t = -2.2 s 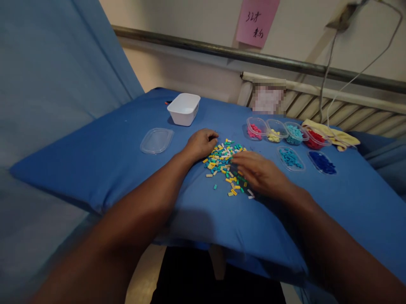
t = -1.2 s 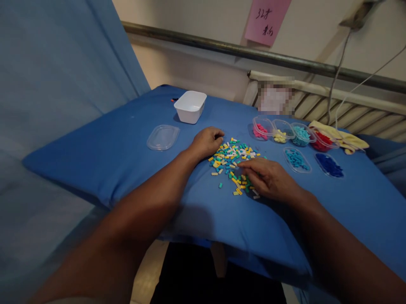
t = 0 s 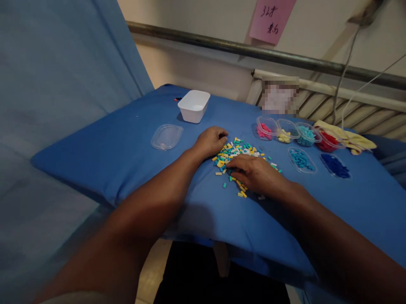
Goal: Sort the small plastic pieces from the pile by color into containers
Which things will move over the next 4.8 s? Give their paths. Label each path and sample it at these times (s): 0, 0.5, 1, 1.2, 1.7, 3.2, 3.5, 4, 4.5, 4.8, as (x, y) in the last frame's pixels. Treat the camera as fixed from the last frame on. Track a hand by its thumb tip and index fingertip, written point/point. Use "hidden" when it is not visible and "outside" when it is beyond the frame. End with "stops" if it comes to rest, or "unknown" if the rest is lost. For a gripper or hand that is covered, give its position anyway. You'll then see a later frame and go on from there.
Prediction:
small blue plastic piece: hidden hidden hidden hidden (244, 164) (297, 152) hidden hidden hidden hidden
left hand: (224, 139)/(228, 135) (223, 139)/(228, 136) (224, 139)/(228, 135) (224, 139)/(228, 136) (223, 139)/(226, 136) (220, 137)/(222, 134) (220, 132)/(220, 132) (218, 167)/(221, 171) (221, 170)/(223, 173) (219, 171)/(221, 173)
right hand: (232, 173)/(224, 171) (234, 172)/(229, 176) (242, 170)/(237, 172) (241, 172)/(236, 174) (249, 167)/(243, 169) (299, 155)/(292, 152) (277, 160)/(270, 158) (272, 162)/(265, 162) stops

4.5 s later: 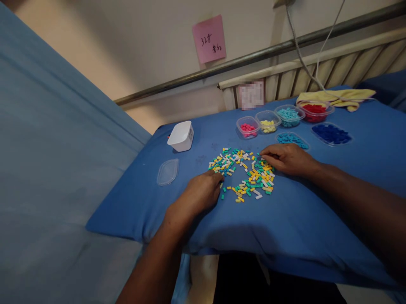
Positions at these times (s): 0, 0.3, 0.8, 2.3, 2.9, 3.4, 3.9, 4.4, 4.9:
left hand: (219, 184)/(224, 184) (218, 186)/(221, 186) (226, 175)/(228, 177) (211, 178)/(212, 178) (206, 183)/(207, 182) (240, 156)/(238, 155) (259, 150)/(253, 151) (257, 152)/(253, 153) (256, 151)/(251, 149)
right hand: (265, 158)/(260, 159) (265, 158)/(260, 159) (258, 163)/(253, 164) (298, 139)/(297, 136) (301, 141)/(299, 139) (260, 149)/(259, 147) (255, 147)/(255, 148) (253, 153)/(255, 155) (253, 153)/(256, 154)

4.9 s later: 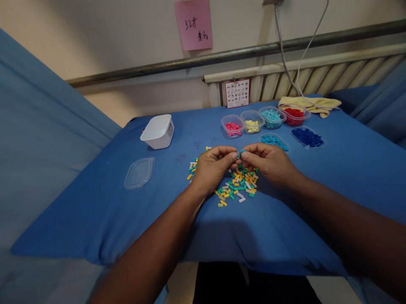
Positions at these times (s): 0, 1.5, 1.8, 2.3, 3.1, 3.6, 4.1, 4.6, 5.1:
small blue plastic piece: (240, 155) (240, 157) (270, 143) (277, 145) hidden hidden hidden hidden hidden
left hand: (241, 154)/(236, 152) (242, 157)/(238, 156) (230, 152)/(230, 151) (210, 147)/(207, 148) (193, 176)/(193, 178) (190, 181)/(192, 182) (204, 194)/(207, 200) (200, 198)/(202, 201) (197, 196)/(198, 203)
right hand: (239, 156)/(241, 157) (240, 158)/(238, 161) (269, 144)/(268, 143) (280, 145)/(279, 146) (255, 162)/(252, 163) (252, 166)/(249, 167) (248, 169)/(245, 170) (246, 171)/(243, 173) (242, 177)/(240, 180)

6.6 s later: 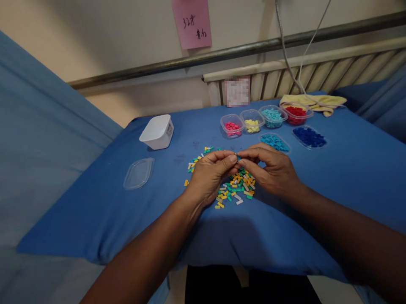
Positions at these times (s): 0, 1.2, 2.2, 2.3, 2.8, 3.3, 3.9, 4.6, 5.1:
small blue plastic piece: (239, 158) (233, 163) (244, 155) (242, 159) (231, 168) (231, 167) (231, 168) (271, 137) hidden
left hand: (240, 157)/(234, 156) (238, 164)/(230, 160) (204, 180)/(208, 179) (207, 177)/(211, 176) (233, 173)/(232, 169) (232, 171)/(233, 169) (235, 168)/(231, 169) (205, 161)/(206, 160) (205, 177)/(213, 177)
right hand: (242, 161)/(236, 158) (236, 167)/(232, 162) (242, 157)/(244, 153) (240, 162)/(240, 157) (231, 172)/(231, 168) (231, 170)/(230, 167) (231, 171)/(230, 170) (270, 143)/(268, 137) (257, 156)/(252, 154)

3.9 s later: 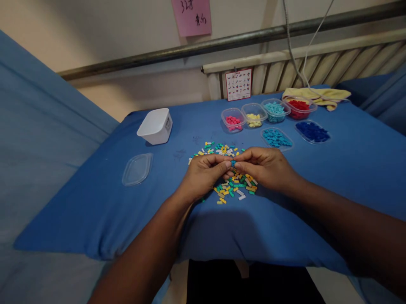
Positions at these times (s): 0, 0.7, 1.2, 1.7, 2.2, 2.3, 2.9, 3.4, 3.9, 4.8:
small blue plastic piece: (233, 163) (272, 132) hidden hidden hidden hidden hidden hidden hidden hidden
small blue plastic piece: hidden hidden hidden hidden hidden hidden (235, 158) (233, 160) (234, 159) (272, 131)
left hand: (237, 163)/(233, 164) (205, 156)/(206, 155) (206, 173)/(213, 172) (212, 172)/(219, 174) (226, 165)/(227, 168) (232, 162)/(231, 165) (237, 160)/(235, 157) (234, 159)/(234, 153) (236, 160)/(234, 153) (200, 148)/(202, 146)
right hand: (233, 166)/(232, 165) (271, 138)/(269, 132) (258, 151)/(253, 148) (239, 172)/(236, 173) (232, 174)/(229, 171) (233, 170)/(230, 167) (234, 162)/(232, 158) (234, 163)/(233, 158) (233, 163)/(233, 160) (273, 136)/(270, 129)

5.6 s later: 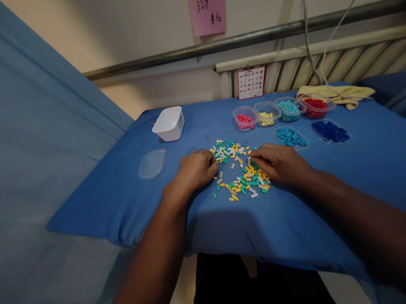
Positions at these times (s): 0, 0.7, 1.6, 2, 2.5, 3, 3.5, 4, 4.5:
small blue plastic piece: hidden hidden hidden hidden (247, 156) (247, 155) (268, 141) (282, 131) (286, 132)
left hand: (215, 164)/(215, 165) (221, 161)/(221, 163) (227, 163)/(231, 160) (249, 159)/(246, 157) (251, 155)/(246, 153) (251, 155)/(244, 148) (239, 146)/(236, 137) (216, 147)/(219, 145) (221, 160)/(229, 159)
right hand: (255, 160)/(248, 160) (250, 164)/(246, 165) (246, 169)/(242, 170) (245, 162)/(244, 161) (245, 158)/(247, 155) (247, 157)/(244, 153) (275, 134)/(273, 129) (288, 132)/(281, 130) (287, 135)/(284, 133)

